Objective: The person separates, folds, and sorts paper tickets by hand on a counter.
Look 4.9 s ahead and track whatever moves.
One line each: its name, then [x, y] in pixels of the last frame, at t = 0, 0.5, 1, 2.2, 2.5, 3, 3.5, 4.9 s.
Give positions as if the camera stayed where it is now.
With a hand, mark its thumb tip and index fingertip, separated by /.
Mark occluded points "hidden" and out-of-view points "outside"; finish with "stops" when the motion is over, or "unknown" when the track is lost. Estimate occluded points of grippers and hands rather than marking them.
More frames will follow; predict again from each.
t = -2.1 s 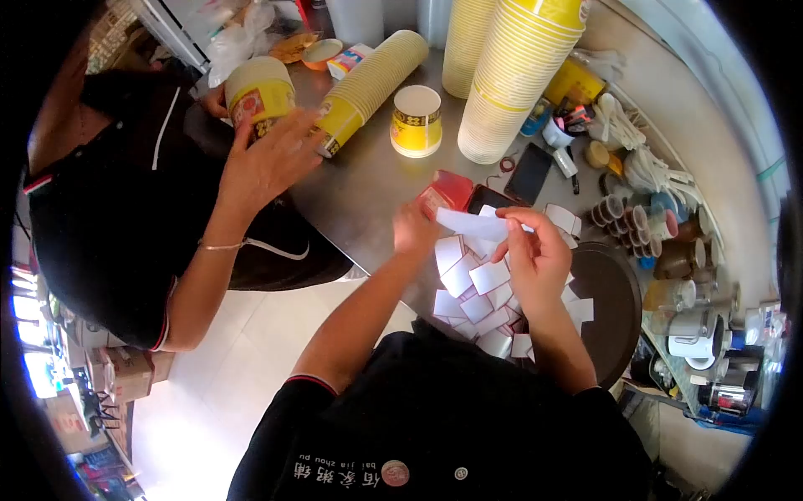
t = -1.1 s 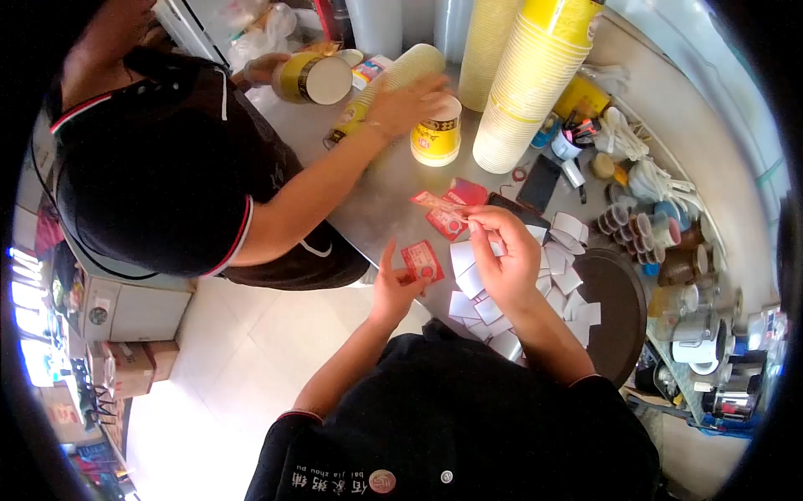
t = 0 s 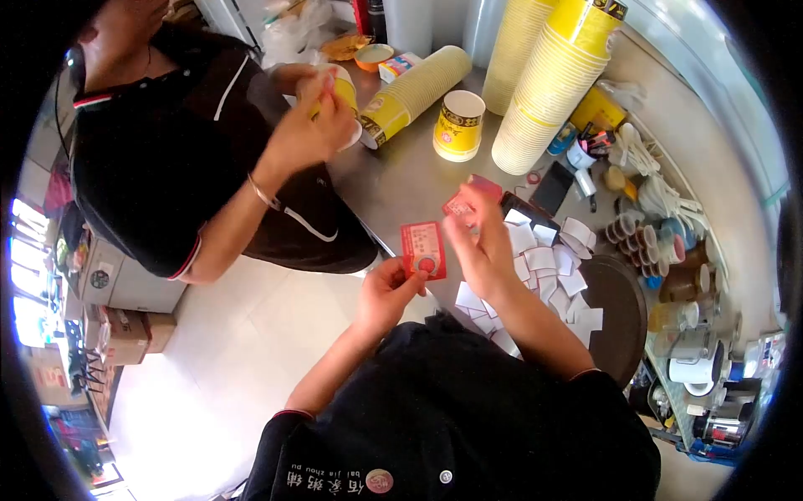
red sticker ticket: [423, 249] [446, 249] [442, 249] [528, 224] [497, 223] [428, 203] [350, 174] hidden
red sticker ticket: hidden hidden hidden [461, 211] [460, 205] [442, 218] [416, 237] [400, 267]
white backing paper: hidden hidden hidden [474, 243] hidden hidden hidden [458, 237]
left hand: [424, 274]/[424, 271] [415, 286]/[423, 280] [409, 284]/[415, 282] [459, 225]/[448, 211] [460, 217]/[437, 198] [423, 224]/[428, 224] [411, 257]/[398, 235] [417, 283]/[424, 284]
right hand: [448, 227]/[459, 197] [440, 255]/[452, 215] [435, 257]/[450, 215] [551, 237]/[552, 234] [524, 233]/[524, 227] [448, 228]/[449, 219] [417, 243]/[423, 218] [434, 290]/[431, 278]

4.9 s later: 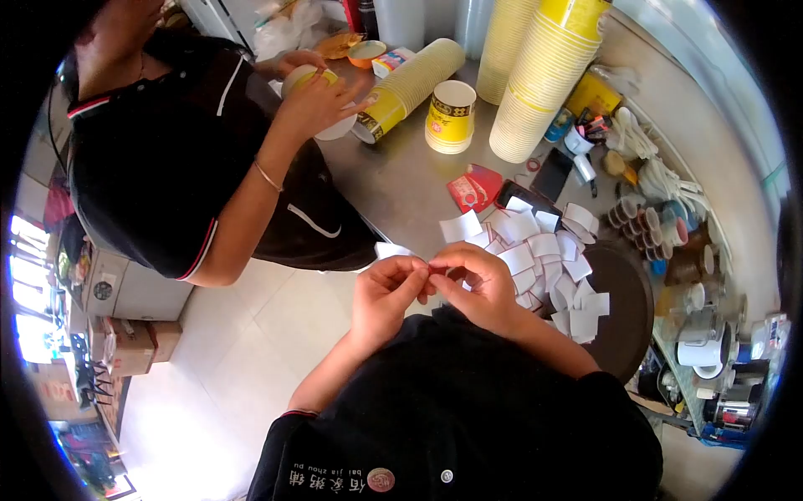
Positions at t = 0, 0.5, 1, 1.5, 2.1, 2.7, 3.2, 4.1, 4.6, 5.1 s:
red sticker ticket: [404, 256] [403, 260] [395, 271] [545, 215] [526, 200] [432, 187] [408, 190] [342, 108] hidden hidden
red sticker ticket: hidden hidden hidden [471, 192] [459, 190] [409, 242] [408, 257] [430, 242] [421, 239] [368, 246]
left hand: [422, 271]/[429, 272] [428, 280]/[431, 280] [430, 287]/[428, 288] [476, 255]/[472, 253] [456, 199]/[451, 204] [407, 250]/[409, 250] [406, 267]/[409, 266] [396, 269]/[404, 267] [387, 266]/[393, 268] [396, 267]/[398, 269]
right hand: [439, 277]/[436, 266] [441, 284]/[437, 273] [445, 286]/[446, 277] [571, 231]/[574, 225] [547, 230]/[552, 222] [464, 211]/[466, 202] [437, 214]/[438, 201] [439, 234]/[442, 201] [432, 233]/[435, 202] [408, 272]/[406, 262]

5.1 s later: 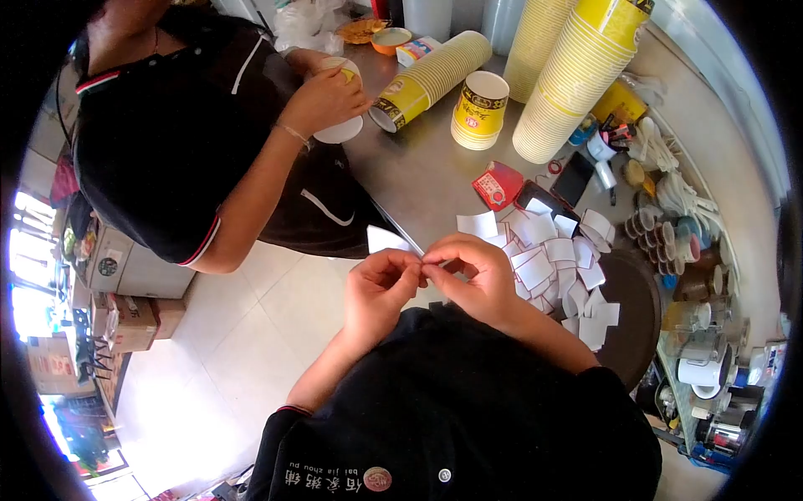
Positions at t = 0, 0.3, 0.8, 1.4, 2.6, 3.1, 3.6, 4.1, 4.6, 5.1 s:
red sticker ticket: [391, 243] [448, 256] [556, 193] [548, 185] [476, 184] [449, 166] hidden hidden hidden [318, 84]
red sticker ticket: hidden hidden hidden [433, 205] [411, 206] [417, 248] [413, 253] [407, 259] [426, 246] [425, 256]
white backing paper: hidden [441, 262] [487, 225] [463, 238] [463, 238] [463, 238] [463, 238] hidden hidden hidden
left hand: [417, 266]/[419, 267] [421, 268]/[423, 269] [481, 220]/[483, 214] [441, 216]/[436, 199] [426, 220]/[404, 195] [418, 255]/[414, 238] [411, 273]/[406, 263] [405, 270]/[399, 242] [388, 276]/[397, 270] [389, 287]/[396, 283]
right hand: [430, 272]/[428, 262] [464, 254]/[462, 249] [575, 220]/[581, 214] [560, 216]/[563, 210] [505, 204]/[509, 193] [480, 195]/[487, 184] [480, 182]/[480, 174] [427, 224]/[434, 192] [429, 234]/[430, 205] [426, 244]/[426, 212]

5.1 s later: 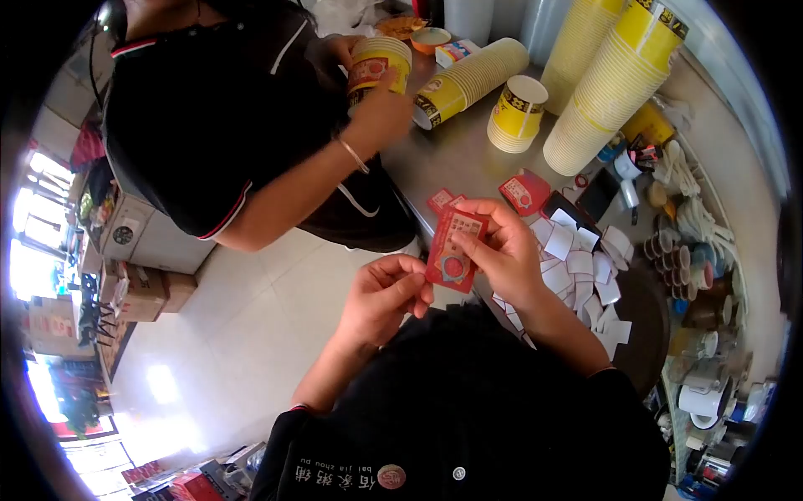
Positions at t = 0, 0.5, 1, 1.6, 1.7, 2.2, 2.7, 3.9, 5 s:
red sticker ticket: [457, 249] [420, 251] [559, 249] [585, 229] [555, 208] [485, 181] [470, 175] hidden [416, 55]
red sticker ticket: [462, 214] [462, 214] [462, 214] [462, 214] [462, 214] [462, 217] [477, 238] [492, 235] [577, 203]
white backing paper: hidden hidden [490, 259] [517, 263] [520, 269] hidden hidden hidden hidden
left hand: [419, 276]/[426, 273] [437, 276]/[441, 277] [460, 266]/[460, 266] [501, 281]/[505, 263] [510, 282]/[515, 268] [467, 228]/[466, 234] [479, 247]/[478, 248] [462, 267]/[466, 263] [479, 264]/[478, 263]
right hand: [459, 237]/[462, 208] [454, 283]/[457, 273] [572, 254]/[578, 249] [597, 246]/[601, 240] [577, 236]/[581, 228] [522, 210]/[519, 199] [503, 205]/[504, 194] [494, 234]/[490, 222] [595, 223]/[600, 218]

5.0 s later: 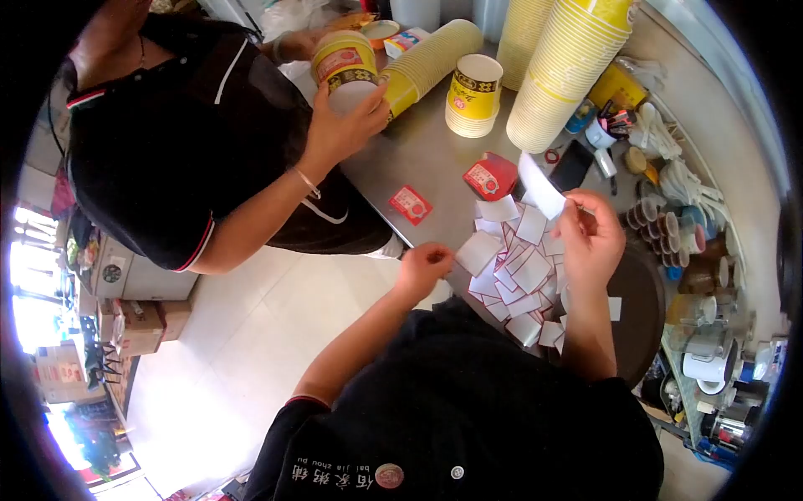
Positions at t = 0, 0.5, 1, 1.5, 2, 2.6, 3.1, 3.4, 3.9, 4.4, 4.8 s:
red sticker ticket: [541, 185] [489, 195] [435, 175] [401, 183] hidden hidden hidden hidden hidden hidden hidden
red sticker ticket: [410, 204] [413, 217] [401, 247] [401, 270] [412, 256] [409, 254] [384, 281] [385, 286] [468, 245] [582, 204] [568, 155]
white backing paper: hidden hidden hidden hidden hidden hidden hidden hidden [430, 261] [491, 252] hidden
left hand: [448, 260]/[447, 258] [429, 243]/[414, 213] [401, 257]/[402, 252] [398, 276]/[400, 275] [398, 282]/[400, 274] [382, 282]/[389, 280] [382, 283]/[390, 281] [385, 286]/[392, 284] [401, 282]/[402, 281] [491, 245]/[492, 240] [506, 182]/[508, 159]
right hand: [561, 206]/[565, 201] [514, 216]/[516, 208] [467, 205]/[474, 195] [436, 215]/[441, 204] [410, 256]/[413, 223] [411, 249]/[415, 215] [404, 290]/[396, 279] [404, 292]/[398, 282] [493, 239]/[493, 232] [599, 235]/[600, 227] [577, 209]/[579, 201]

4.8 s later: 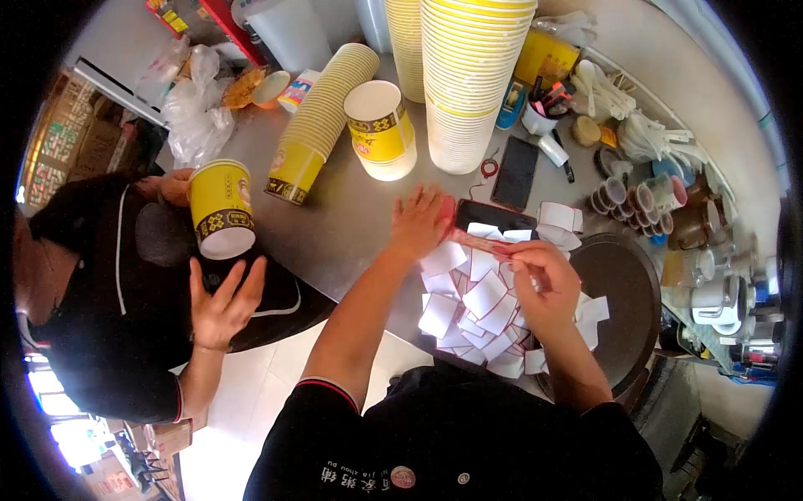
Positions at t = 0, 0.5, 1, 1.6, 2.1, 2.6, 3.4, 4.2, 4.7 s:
red sticker ticket: [478, 242] [333, 269] [238, 306] hidden hidden [167, 274] hidden hidden hidden
red sticker ticket: hidden hidden hidden [370, 308] [335, 351] [334, 368] [337, 407] [441, 304] [340, 333]
stack of red tickets: [442, 212] [407, 255] [397, 266] [382, 285] stops
left hand: [444, 221]/[439, 193] [404, 265]/[389, 233] [365, 290]/[359, 276] [356, 301]/[358, 304] [343, 380]/[323, 353] [334, 407]/[334, 394] [334, 416]/[336, 411] [390, 363]/[391, 359] [395, 300]/[394, 310]
right hand: [519, 264]/[518, 256] [403, 279]/[400, 270] [323, 318]/[312, 310] [370, 326]/[366, 302] [359, 350]/[359, 344] [343, 381]/[342, 375] [340, 392]/[337, 373] [448, 299]/[449, 296] [385, 345]/[383, 341]

